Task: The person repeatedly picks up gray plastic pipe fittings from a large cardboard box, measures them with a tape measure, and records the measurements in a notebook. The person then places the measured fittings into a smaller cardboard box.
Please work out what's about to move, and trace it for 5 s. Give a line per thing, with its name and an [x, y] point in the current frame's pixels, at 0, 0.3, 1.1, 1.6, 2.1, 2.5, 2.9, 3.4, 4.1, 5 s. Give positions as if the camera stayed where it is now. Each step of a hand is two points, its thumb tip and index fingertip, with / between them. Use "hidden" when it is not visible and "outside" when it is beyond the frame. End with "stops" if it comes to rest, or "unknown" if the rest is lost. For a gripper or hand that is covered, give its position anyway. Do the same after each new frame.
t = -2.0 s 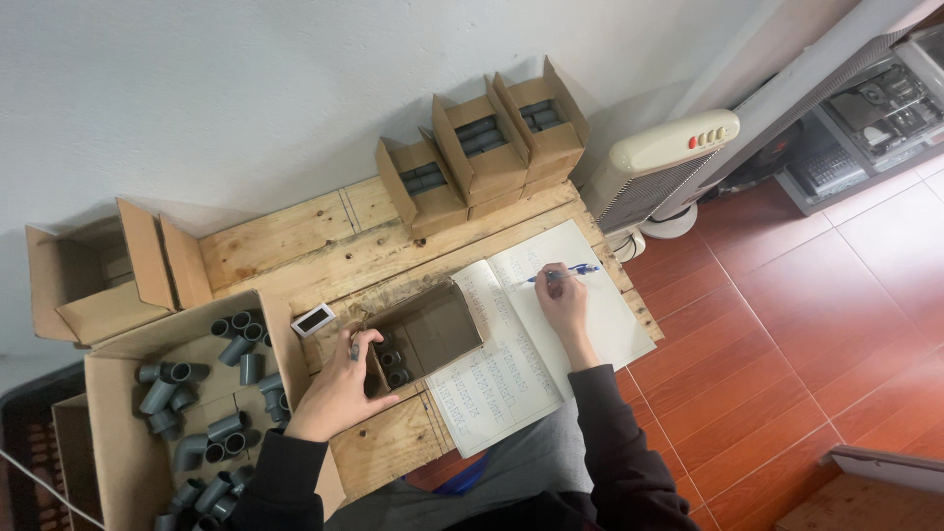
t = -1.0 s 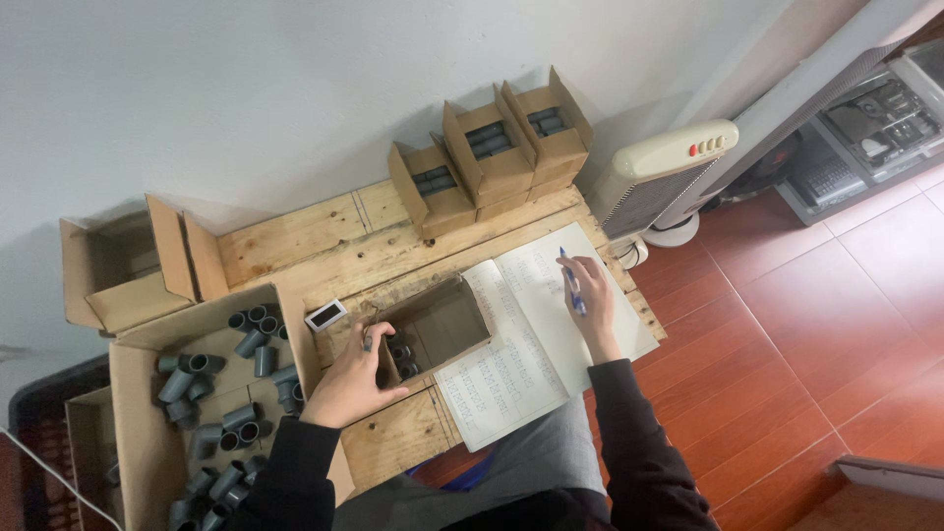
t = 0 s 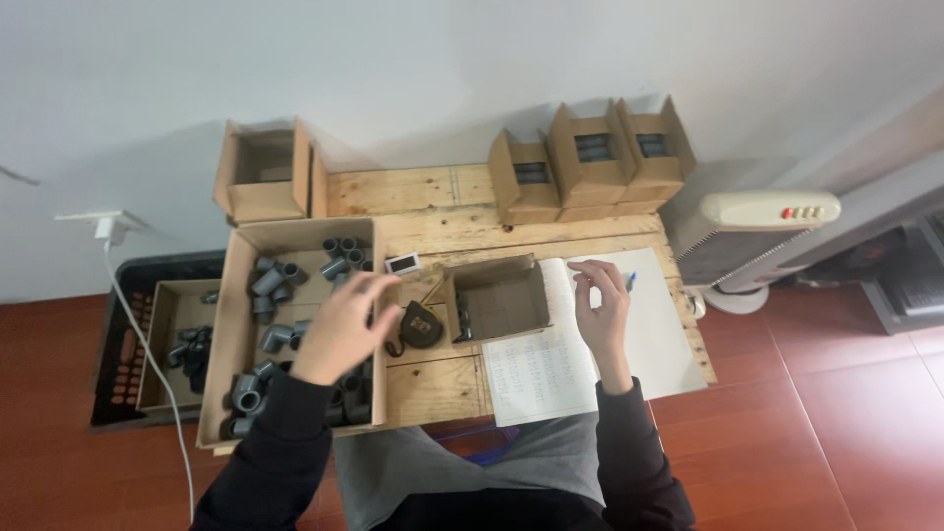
black and yellow tape measure: [420, 326] [420, 326] [420, 326] [420, 326] [436, 326] [437, 283] [443, 292] stops
gray plastic pipe fitting: [267, 282] hidden hidden [483, 257] [491, 243] [486, 248] [485, 245] [485, 248] [489, 247] [490, 241]
left hand: [398, 310]/[402, 281] [263, 268]/[274, 256] [321, 260]/[309, 237] [442, 303]/[429, 274] [439, 343]/[425, 317] [450, 301]/[447, 262] [454, 305]/[460, 266] [458, 310]/[462, 269] stops
right hand: [583, 277]/[570, 266] [551, 283]/[533, 277] [509, 292]/[495, 279] [477, 265]/[478, 245] [487, 246]/[492, 228] [475, 256]/[481, 231] [475, 253]/[482, 231] [477, 257]/[481, 235] [477, 258]/[482, 236] [479, 247]/[484, 224]

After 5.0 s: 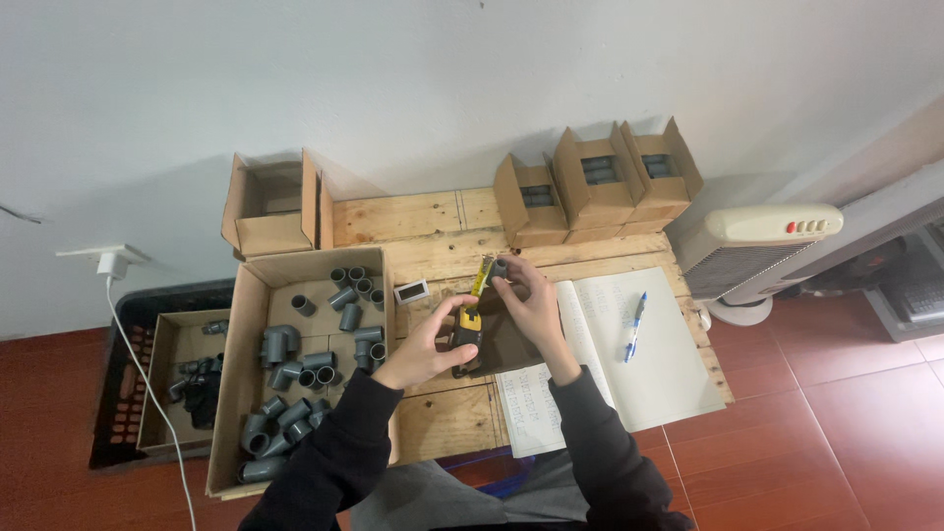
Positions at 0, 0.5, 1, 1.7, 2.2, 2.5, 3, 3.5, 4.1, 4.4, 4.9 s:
right hand: [491, 280]/[496, 257] [496, 277]/[490, 254] [496, 279]/[489, 258] [496, 279]/[489, 258] [498, 279]/[492, 259] [502, 273]/[494, 256] [524, 263]/[508, 257] [518, 267]/[504, 263] [518, 267]/[504, 263] [516, 269]/[507, 259] [493, 289]/[505, 259]

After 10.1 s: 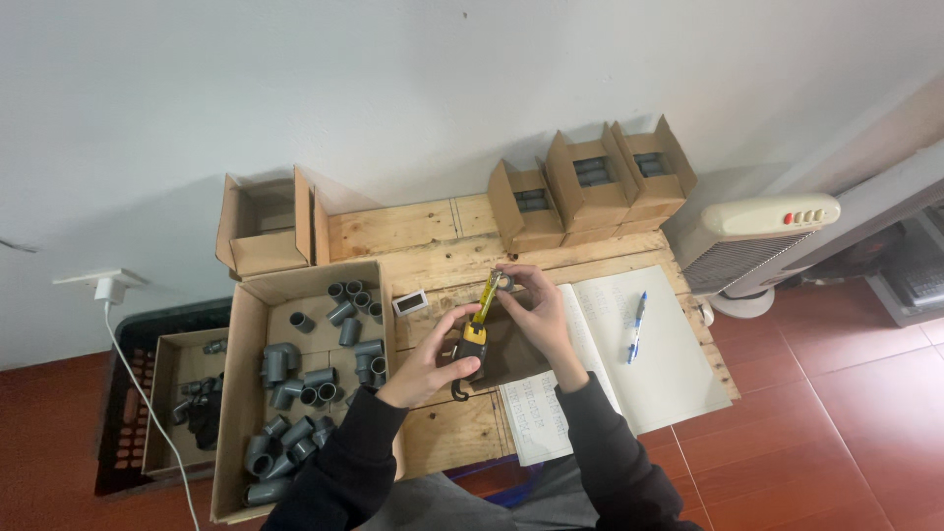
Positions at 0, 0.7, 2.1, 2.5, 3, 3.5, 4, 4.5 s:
gray plastic pipe fitting: [503, 280] [502, 280] [509, 304] [505, 317] [491, 357] [494, 362] [494, 372] [494, 372]
small open cardboard box: [510, 338] [510, 338] [492, 331] [491, 327] [510, 339] stops
left hand: [481, 361]/[479, 304] [485, 367]/[483, 308] [448, 392]/[425, 365] [474, 397]/[441, 302] [472, 396]/[474, 336] stops
right hand: [493, 296]/[502, 273] [493, 295]/[502, 272] [505, 306]/[504, 289] [495, 324]/[496, 310] [498, 377]/[493, 364] [501, 376]/[489, 367] [611, 295]/[604, 284] [653, 307]/[633, 293]

